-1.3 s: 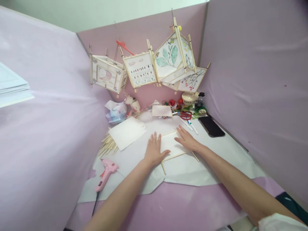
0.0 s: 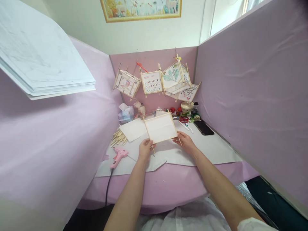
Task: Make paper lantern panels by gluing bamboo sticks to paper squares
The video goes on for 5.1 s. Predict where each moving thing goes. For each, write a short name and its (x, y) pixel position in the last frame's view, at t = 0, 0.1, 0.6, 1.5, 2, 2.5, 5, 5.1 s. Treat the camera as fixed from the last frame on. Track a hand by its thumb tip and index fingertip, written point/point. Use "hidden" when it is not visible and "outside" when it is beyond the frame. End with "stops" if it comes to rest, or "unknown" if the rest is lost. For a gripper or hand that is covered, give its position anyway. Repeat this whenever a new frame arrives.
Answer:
bamboo-framed paper panel: (161, 128) (155, 125) (151, 128) (162, 132) (161, 130) stops
left hand: (153, 139)/(151, 140) (153, 139)/(151, 139) (160, 140)/(159, 140) (152, 140)/(152, 139) (150, 143)/(150, 138) (151, 139)/(149, 137) (151, 143)/(149, 140) (151, 142)/(149, 140)
right hand: (177, 132)/(175, 132) (180, 131)/(175, 131) (160, 140)/(158, 135) (168, 119)/(168, 117) (172, 136)/(172, 135) (173, 137)/(172, 135) (174, 140)/(172, 136) (174, 139)/(172, 136)

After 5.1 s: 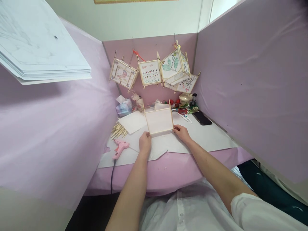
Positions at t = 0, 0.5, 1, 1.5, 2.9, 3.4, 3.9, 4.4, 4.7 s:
bamboo-framed paper panel: (159, 121) (162, 115) (161, 107) stops
bamboo-framed paper panel with overhanging edges: (133, 122) (133, 122) (133, 122) (134, 122) (170, 109) (175, 106) (162, 130) stops
left hand: (152, 134)/(149, 132) (152, 132)/(149, 129) (157, 135)/(158, 133) (163, 141)/(166, 140) (162, 137)/(164, 138) (162, 135)/(163, 135) (142, 129)/(151, 128) (142, 131)/(149, 130) (141, 133)/(147, 131)
right hand: (174, 130)/(172, 127) (173, 119)/(172, 120) (169, 108)/(169, 108) (148, 119)/(147, 120) (183, 115)/(183, 115) (190, 114)/(190, 113) (175, 136)/(171, 137) (173, 140)/(171, 140) (174, 140)/(172, 139)

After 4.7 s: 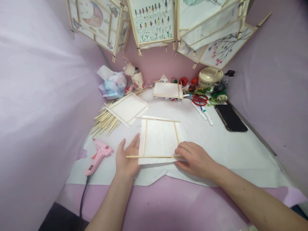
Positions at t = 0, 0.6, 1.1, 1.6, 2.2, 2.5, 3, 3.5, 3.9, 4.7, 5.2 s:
bamboo-framed paper panel with overhanging edges: (160, 141) (184, 122) (163, 132) (167, 136) (166, 134) (166, 134) (166, 134) (165, 134) (169, 134) (178, 128) (178, 127)
pink hot glue gun: (101, 153) (101, 153) (101, 153) (101, 153) (101, 153) (101, 153) (101, 153) (103, 151) (101, 146) (171, 145) (170, 144)
left hand: (128, 139)/(139, 134) (129, 137)/(138, 133) (150, 146)/(147, 138) (154, 150)/(155, 142) (153, 150)/(152, 138) (154, 152)/(151, 138) (158, 168)/(154, 150) (104, 157)/(98, 153) (105, 153)/(112, 150) (178, 150)/(177, 158) (176, 147)/(175, 158)
right hand: (179, 158)/(177, 157) (184, 143)/(184, 143) (187, 138)/(185, 127) (192, 134)/(188, 130) (193, 141)/(194, 143) (193, 141)/(194, 143) (192, 141)/(194, 143) (191, 142)/(194, 144) (192, 141)/(194, 143) stops

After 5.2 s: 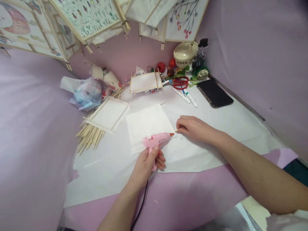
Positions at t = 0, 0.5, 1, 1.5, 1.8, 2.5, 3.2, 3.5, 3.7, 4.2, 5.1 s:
pink hot glue gun: (154, 142) (154, 142) (152, 145) (150, 145) (145, 146) (137, 150) (131, 155) (122, 160) (121, 163) (120, 162) (110, 168)
left hand: (158, 145)/(162, 154) (159, 145)/(162, 156) (157, 147)/(158, 159) (155, 148)/(157, 161) (149, 150)/(153, 163) (142, 153)/(145, 166) (136, 158)/(138, 174) (128, 163)/(133, 177) (125, 166)/(131, 178) (125, 165)/(129, 180) (115, 172)/(120, 185)

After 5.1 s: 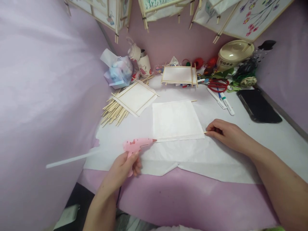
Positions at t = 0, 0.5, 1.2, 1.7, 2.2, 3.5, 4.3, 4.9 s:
pink hot glue gun: (135, 146) (133, 146) (134, 145) (120, 144) (115, 147) (119, 149) stops
left hand: (139, 151)/(139, 165) (138, 151)/(138, 165) (139, 150)/(139, 164) (128, 149)/(129, 157) (121, 154)/(115, 154) (167, 136)/(164, 119) (167, 134)/(164, 118) (166, 133)/(164, 118)
right hand: (206, 132)/(209, 133) (206, 133)/(209, 133) (205, 132)/(209, 133) (206, 132)/(209, 133) (210, 130)/(211, 132) (210, 128)/(211, 130) (182, 164)/(179, 147) (175, 170)/(179, 138)

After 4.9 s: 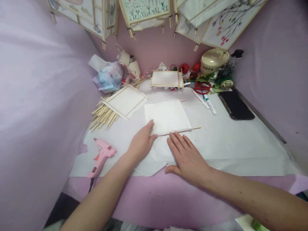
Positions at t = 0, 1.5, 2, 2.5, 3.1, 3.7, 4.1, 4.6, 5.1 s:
left hand: (155, 135)/(153, 121) (163, 136)/(157, 123) (159, 132)/(156, 121) (155, 133)/(159, 125) (170, 147)/(169, 134) (172, 144)/(171, 131) (172, 144)/(170, 131) (173, 145)/(170, 131) (168, 157)/(169, 144)
right hand: (164, 170)/(167, 139) (161, 153)/(164, 134) (162, 152)/(165, 134) (162, 152)/(165, 134) (168, 152)/(171, 134) (171, 152)/(177, 130) (175, 144)/(181, 129) (171, 147)/(172, 132) (172, 147)/(176, 130)

